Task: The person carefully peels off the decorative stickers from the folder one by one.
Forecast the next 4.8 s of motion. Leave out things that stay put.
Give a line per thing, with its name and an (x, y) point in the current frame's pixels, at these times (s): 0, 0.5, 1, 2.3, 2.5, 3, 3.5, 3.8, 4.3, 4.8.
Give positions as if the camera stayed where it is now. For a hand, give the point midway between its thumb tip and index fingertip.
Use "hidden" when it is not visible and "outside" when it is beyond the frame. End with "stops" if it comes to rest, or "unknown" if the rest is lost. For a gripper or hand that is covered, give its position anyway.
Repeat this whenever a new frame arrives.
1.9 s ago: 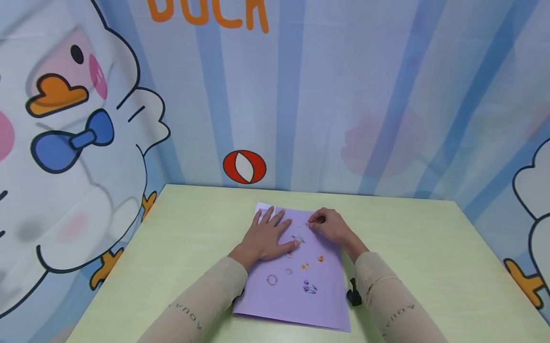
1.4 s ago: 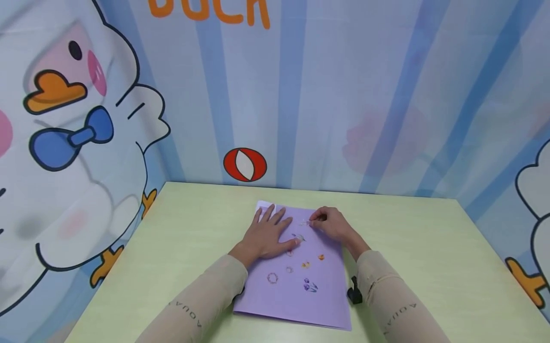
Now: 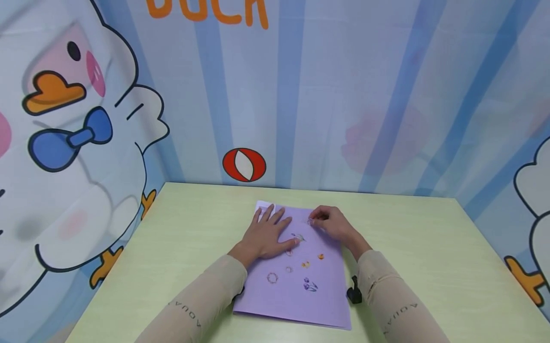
small pale purple sticker: (308, 221) (311, 220) (328, 215) (349, 220) stops
right hand: (307, 217) (310, 215) (327, 210) (347, 215) (349, 216) (348, 216) (344, 214) (328, 215) (304, 222) (296, 227)

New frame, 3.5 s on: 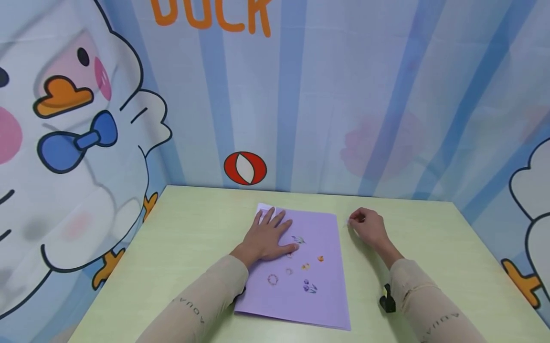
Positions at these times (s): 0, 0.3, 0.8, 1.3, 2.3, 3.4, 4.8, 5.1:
right hand: (344, 216) (328, 217) (304, 224) (296, 229) (297, 234) (297, 235) (300, 230) (303, 230)

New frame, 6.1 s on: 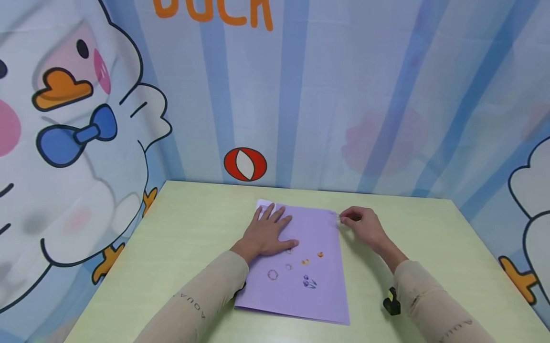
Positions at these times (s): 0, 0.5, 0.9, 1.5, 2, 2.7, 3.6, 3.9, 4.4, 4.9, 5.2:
blue-green floral sticker: (336, 216) (352, 214) (359, 217) (363, 219) stops
right hand: (335, 214) (350, 213) (357, 216) (361, 217) (362, 217) (363, 216) (364, 216) (364, 216) (364, 214) (347, 212) (331, 214)

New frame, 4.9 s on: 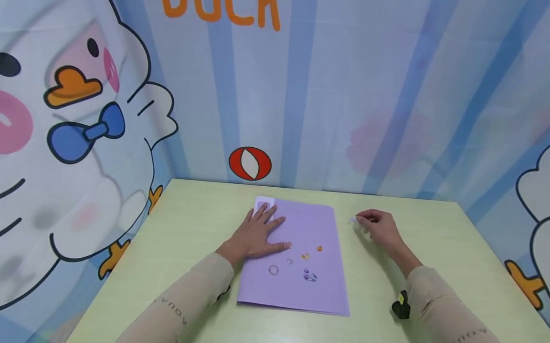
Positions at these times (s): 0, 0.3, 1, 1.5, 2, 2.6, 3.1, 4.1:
right hand: (351, 213) (335, 214) (315, 237) (314, 240) (314, 240) (315, 240) stops

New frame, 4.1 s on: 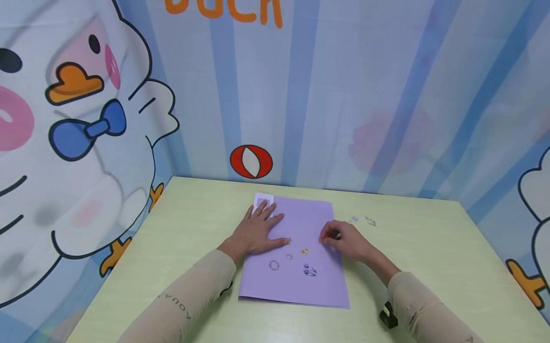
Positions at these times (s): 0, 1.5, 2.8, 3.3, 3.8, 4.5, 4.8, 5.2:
small orange sticker: (321, 241) (335, 230) (380, 214) (384, 221) stops
right hand: (319, 235) (333, 224) (372, 210) (376, 215) stops

